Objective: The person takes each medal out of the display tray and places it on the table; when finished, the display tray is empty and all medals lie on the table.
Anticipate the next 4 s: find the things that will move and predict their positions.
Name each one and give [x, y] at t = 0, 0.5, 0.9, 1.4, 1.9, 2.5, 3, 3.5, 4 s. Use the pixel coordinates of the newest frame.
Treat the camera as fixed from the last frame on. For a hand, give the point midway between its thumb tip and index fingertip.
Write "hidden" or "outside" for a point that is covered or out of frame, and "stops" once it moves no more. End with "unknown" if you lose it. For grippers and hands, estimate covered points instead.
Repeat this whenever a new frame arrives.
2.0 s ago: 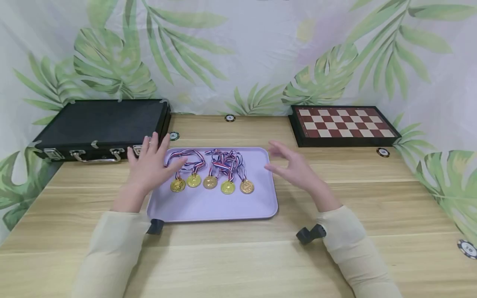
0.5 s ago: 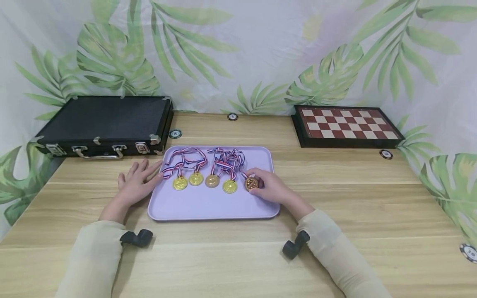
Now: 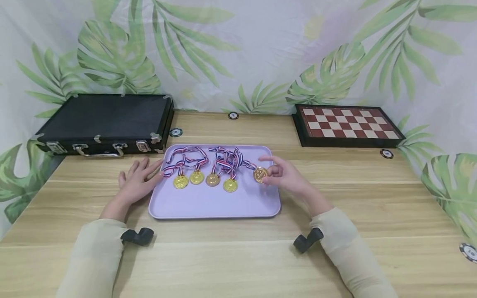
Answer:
bronze medal with striped ribbon: [260, 175] [288, 141] [309, 141] [294, 151] [288, 184] stops
right hand: [251, 170] [277, 138] [299, 136] [286, 148] [277, 181] [275, 184] [231, 180] [220, 184] [220, 184]

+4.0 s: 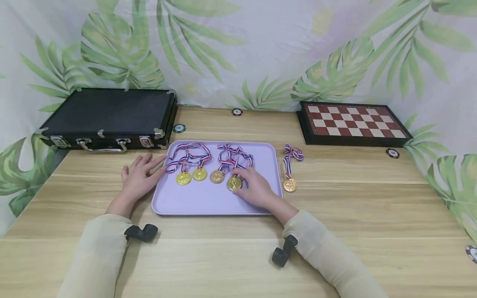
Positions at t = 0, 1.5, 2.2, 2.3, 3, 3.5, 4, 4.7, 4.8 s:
gold medal with striped ribbon: [234, 184] [328, 117] [306, 169] [306, 174] [307, 184] stops
right hand: [223, 181] [316, 114] [296, 168] [296, 173] [296, 183] [250, 165] [210, 173] [211, 180] [211, 180]

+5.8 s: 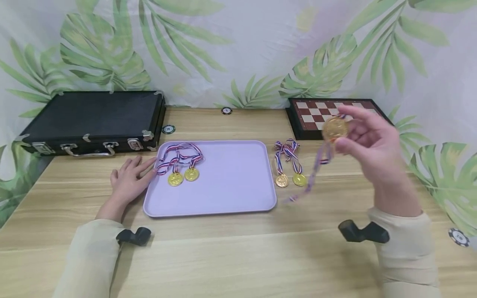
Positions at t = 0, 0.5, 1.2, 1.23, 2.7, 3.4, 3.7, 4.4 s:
bronze medal with striped ribbon: [335, 130] [337, 107] [316, 171] [316, 173] [318, 179] stops
gold medal with striped ribbon: [191, 174] [191, 174] [191, 174] [191, 174] [191, 174] [194, 172] [197, 174] [225, 176]
right hand: [324, 125] [326, 106] [304, 168] [304, 170] [190, 169] [183, 172] [186, 173] [212, 175]

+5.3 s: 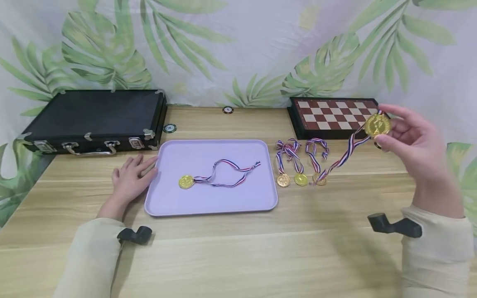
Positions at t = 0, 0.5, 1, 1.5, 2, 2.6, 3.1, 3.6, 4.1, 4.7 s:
gold medal with striped ribbon: [377, 126] [360, 104] [338, 155] [339, 177] stops
gold medal with striped ribbon: [186, 181] [186, 181] [186, 181] [186, 181] [186, 181] [186, 181] [186, 181] [185, 188] [199, 192] [308, 151]
right hand: [365, 124] [346, 105] [327, 152] [326, 175] [315, 160] [188, 176] [176, 180] [174, 186] [188, 189] [295, 149]

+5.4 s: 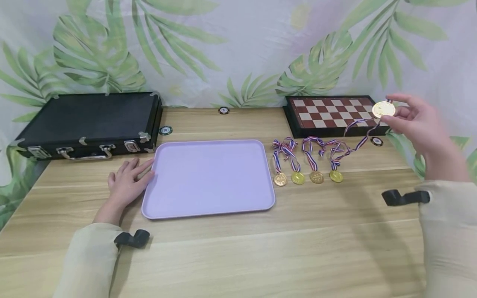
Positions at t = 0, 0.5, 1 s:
gold medal with striped ribbon: [383, 110] [366, 123] [355, 167]
right hand: [371, 109] [354, 121] [341, 164]

